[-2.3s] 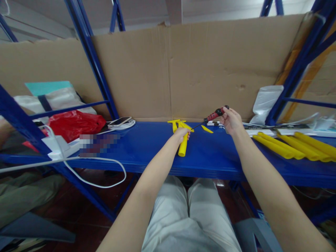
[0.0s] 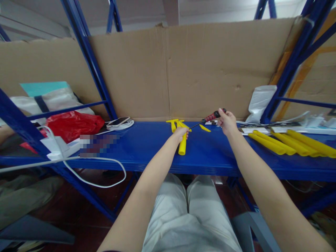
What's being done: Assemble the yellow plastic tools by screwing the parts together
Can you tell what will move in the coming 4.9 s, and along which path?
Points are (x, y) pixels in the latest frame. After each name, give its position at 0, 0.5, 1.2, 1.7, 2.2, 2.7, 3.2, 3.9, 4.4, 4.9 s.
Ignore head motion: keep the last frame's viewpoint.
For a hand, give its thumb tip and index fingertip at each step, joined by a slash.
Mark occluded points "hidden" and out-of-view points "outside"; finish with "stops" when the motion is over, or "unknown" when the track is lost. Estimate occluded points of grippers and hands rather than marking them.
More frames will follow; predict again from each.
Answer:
red and black screwdriver: (211, 118) (216, 118) (200, 127) (196, 131) stops
right hand: (218, 106)/(224, 113) (225, 108)/(230, 113) (207, 122)/(209, 124) (201, 130)/(205, 131) (200, 133)/(201, 133) (217, 126)/(215, 125) (222, 130)/(220, 126) (219, 128)/(217, 126) (218, 128)/(217, 127) unknown

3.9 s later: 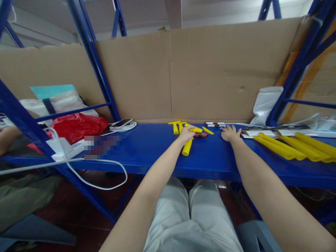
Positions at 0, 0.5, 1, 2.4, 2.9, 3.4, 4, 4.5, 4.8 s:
yellow T-shaped plastic tool: (189, 139) (189, 139) (189, 139) (192, 139) (192, 137) (195, 128) (190, 130) (191, 133) (191, 133)
left hand: (194, 134)/(196, 127) (194, 134)/(195, 127) (194, 134)/(195, 126) (199, 133)/(200, 124) (197, 129)/(197, 122) (192, 135)/(201, 123) (192, 132)/(195, 118) (193, 134)/(198, 120) (193, 135)/(199, 120)

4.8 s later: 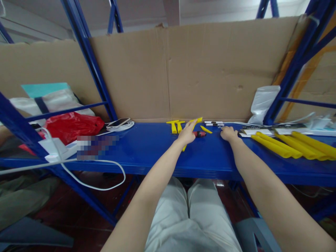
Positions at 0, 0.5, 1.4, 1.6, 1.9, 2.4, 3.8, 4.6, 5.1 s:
red and black screwdriver: (197, 134) (197, 134) (197, 134) (197, 134) (197, 134) (197, 134) (196, 135) (197, 133) (206, 123)
left hand: (191, 134)/(198, 119) (191, 134)/(198, 119) (198, 135)/(197, 120) (199, 135)/(198, 120) (200, 135)/(199, 121) (200, 135)/(200, 120) (191, 129)/(186, 118) stops
right hand: (223, 131)/(220, 130) (224, 132)/(220, 132) (210, 123)/(210, 121) (203, 122)/(206, 119) (202, 122)/(204, 119) (201, 121)/(204, 119) (202, 135)/(201, 135) (202, 134)/(204, 134) (211, 112)/(214, 118)

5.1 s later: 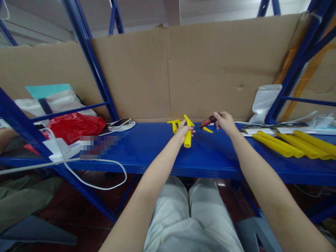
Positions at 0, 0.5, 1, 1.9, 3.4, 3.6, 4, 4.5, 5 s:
red and black screwdriver: (206, 122) (212, 119) (218, 115) (219, 115) hidden (224, 114) (220, 116) stops
left hand: (193, 129)/(186, 118) (193, 133)/(188, 123) (194, 135)/(193, 125) (195, 134)/(193, 124) (195, 130)/(194, 120) (195, 131)/(193, 121) stops

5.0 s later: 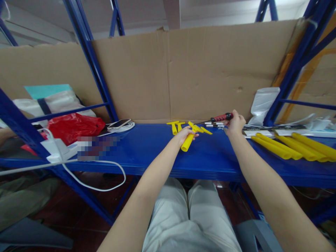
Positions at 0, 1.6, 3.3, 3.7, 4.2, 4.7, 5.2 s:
red and black screwdriver: (219, 118) (213, 117) hidden (213, 118) (211, 116) (213, 119) (211, 116)
left hand: (194, 134)/(193, 125) (193, 135)/(187, 125) stops
right hand: (234, 108)/(234, 115) (225, 107)/(225, 108) unknown

